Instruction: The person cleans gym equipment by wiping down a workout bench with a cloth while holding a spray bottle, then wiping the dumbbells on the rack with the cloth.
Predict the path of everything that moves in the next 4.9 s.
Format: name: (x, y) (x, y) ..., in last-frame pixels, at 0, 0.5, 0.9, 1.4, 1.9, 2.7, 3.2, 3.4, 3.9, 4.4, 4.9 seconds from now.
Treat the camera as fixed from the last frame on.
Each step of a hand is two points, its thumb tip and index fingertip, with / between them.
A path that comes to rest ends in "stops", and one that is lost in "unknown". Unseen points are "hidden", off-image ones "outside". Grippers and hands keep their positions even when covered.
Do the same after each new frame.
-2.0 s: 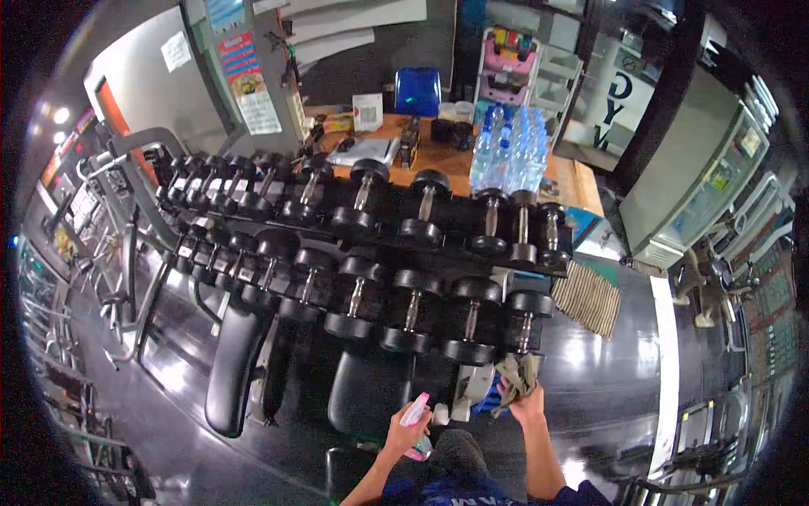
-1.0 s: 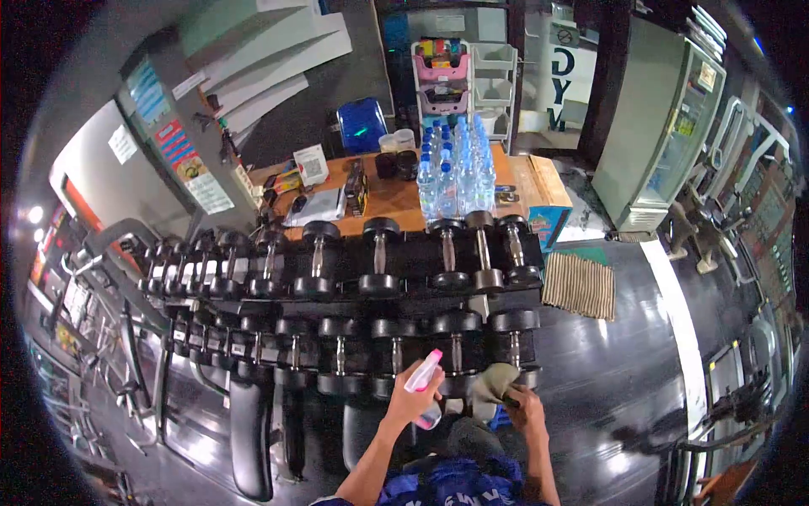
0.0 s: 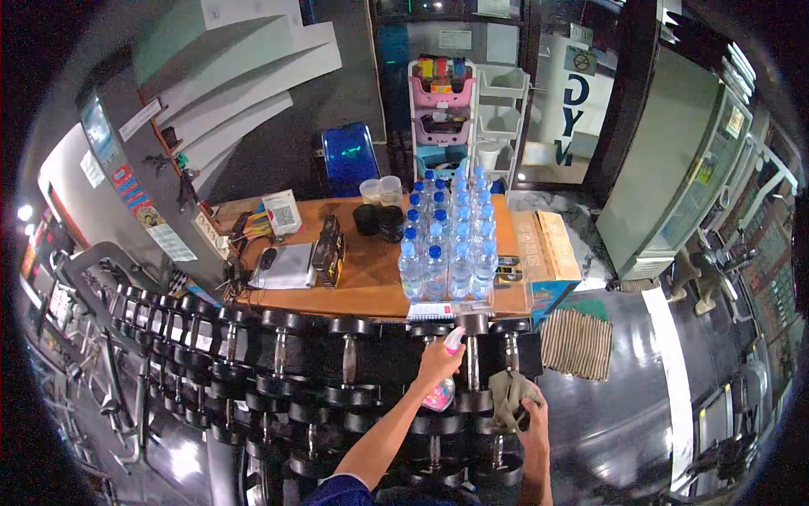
spray bottle with pink nozzle: (444, 371) (443, 369) (445, 429) (439, 440) (417, 445) (425, 445) (434, 442) (431, 437) (438, 422) (442, 404) (427, 447)
olive-grey cleaning cloth: (512, 398) (510, 326) (465, 326) (472, 320) (465, 316) (474, 318) (479, 311) (479, 324) (517, 385) (504, 365) (466, 380)
left hand: (465, 345)/(459, 342) (464, 340)/(460, 338) (462, 404)/(460, 392) (455, 423)/(455, 410) (437, 436)/(435, 428) (442, 442)/(443, 433) (453, 439)/(450, 429) (450, 431)/(448, 422) (458, 403)/(453, 398) (458, 383)/(452, 378) (444, 429)/(443, 427)
right hand: (526, 397)/(526, 378) (512, 326)/(523, 314) (471, 346)/(462, 331) (478, 341)/(472, 320) (458, 332)/(447, 317) (478, 335)/(478, 312) (479, 329)/(479, 307) (478, 348)/(478, 325) (521, 397)/(530, 380) (509, 375)/(518, 358) (479, 390)/(470, 373)

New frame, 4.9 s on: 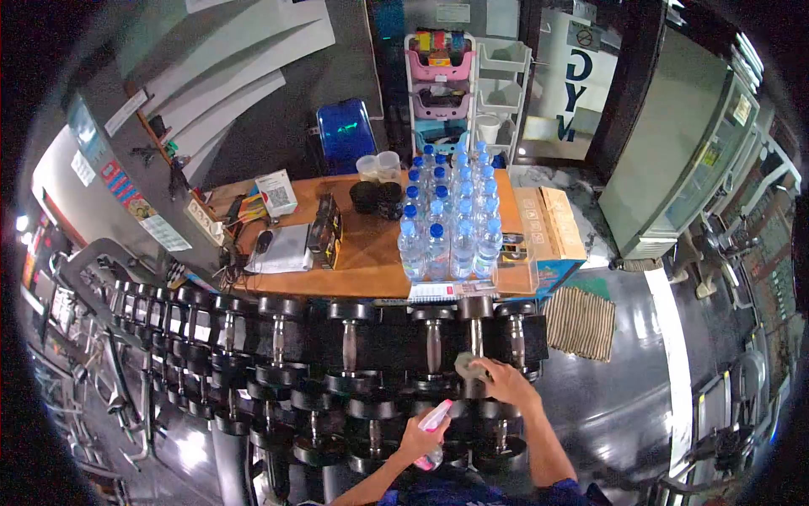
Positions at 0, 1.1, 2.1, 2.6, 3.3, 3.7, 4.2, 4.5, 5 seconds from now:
spray bottle with pink nozzle: (431, 436) (432, 438) (428, 457) (421, 467) (414, 462) (412, 465) (420, 464) (422, 466) (460, 451)
olive-grey cleaning cloth: (470, 367) (465, 366) (489, 379) (472, 375) (465, 384) (466, 434) (471, 389) (474, 435) (532, 471)
left hand: (449, 418)/(447, 415) (451, 425)/(450, 421) (448, 444)/(447, 437) (439, 455)/(439, 447) (433, 449)/(432, 442) (429, 452)/(428, 447) (439, 452)/(439, 446) (441, 452)/(441, 447) (484, 440)/(480, 435)
right hand: (484, 377)/(475, 360) (464, 378)/(449, 366) (492, 406)/(489, 383) (474, 401)/(479, 374) (465, 402)/(477, 385) (466, 432)/(473, 420) (469, 409)/(465, 393) (479, 439)/(485, 427) (543, 471)/(538, 465)

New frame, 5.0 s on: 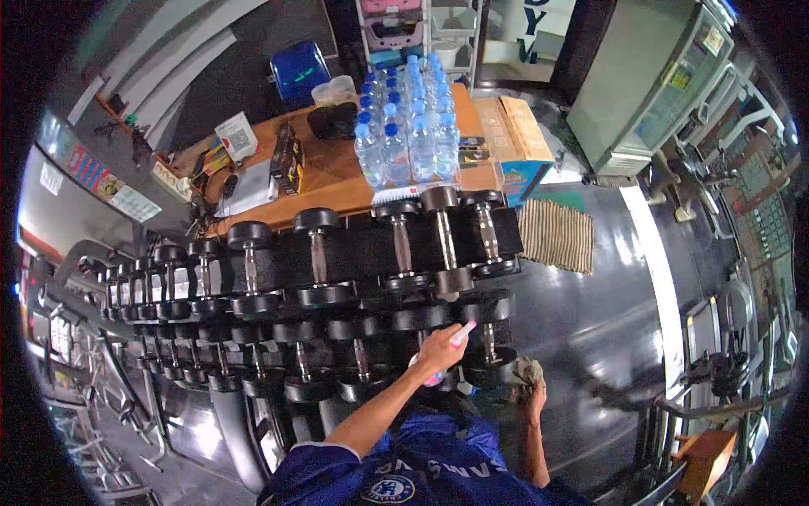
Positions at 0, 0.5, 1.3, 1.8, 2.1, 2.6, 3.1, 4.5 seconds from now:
spray bottle with pink nozzle: (444, 354) (449, 349) (432, 375) (454, 417) (468, 437) (470, 441) (485, 432) (517, 393)
olive-grey cleaning cloth: (526, 377) (542, 324) (517, 293) (483, 307) (506, 305) (482, 319) (517, 298) (497, 287)
left hand: (467, 338)/(462, 334) (469, 332)/(462, 330) (444, 357)/(442, 355) (460, 399)/(458, 396) (475, 422)/(473, 420) (473, 428)/(472, 425) (490, 418)/(487, 416) (518, 378)/(514, 379)
right hand: (537, 376)/(530, 370) (542, 325)/(547, 319) (517, 303)/(521, 289) (461, 325)/(456, 320) (513, 325)/(508, 310) (496, 331)/(483, 327) (519, 299)/(517, 287) (490, 286)/(484, 285)

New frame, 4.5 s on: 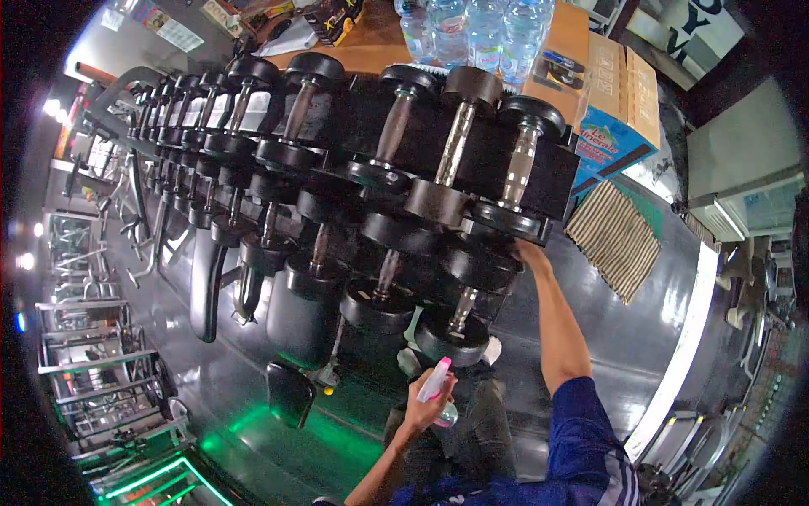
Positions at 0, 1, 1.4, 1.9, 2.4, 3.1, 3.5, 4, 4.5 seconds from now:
spray bottle with pink nozzle: (440, 395) (425, 404) (419, 406) (414, 421) (407, 428) (371, 431) (358, 433) (359, 440) (359, 430)
olive-grey cleaning cloth: (516, 250) (454, 236) (500, 273) (474, 261) (478, 275) (494, 296) (476, 316) (439, 268) (483, 307)
left hand: (453, 379)/(451, 376) (439, 389)/(437, 387) (433, 394)/(431, 389) (427, 410)/(426, 406) (421, 418)/(420, 415) (383, 423)/(384, 419) (369, 425)/(370, 421) (371, 432)/(370, 427) (370, 423)/(371, 419)
right hand: (509, 244)/(503, 240) (465, 245)/(452, 236) (503, 307)/(490, 290) (440, 273)/(435, 258) (482, 306)/(470, 287) (506, 286)/(502, 279) (490, 319)/(481, 307) (466, 263)/(461, 254) (505, 303)/(495, 291)

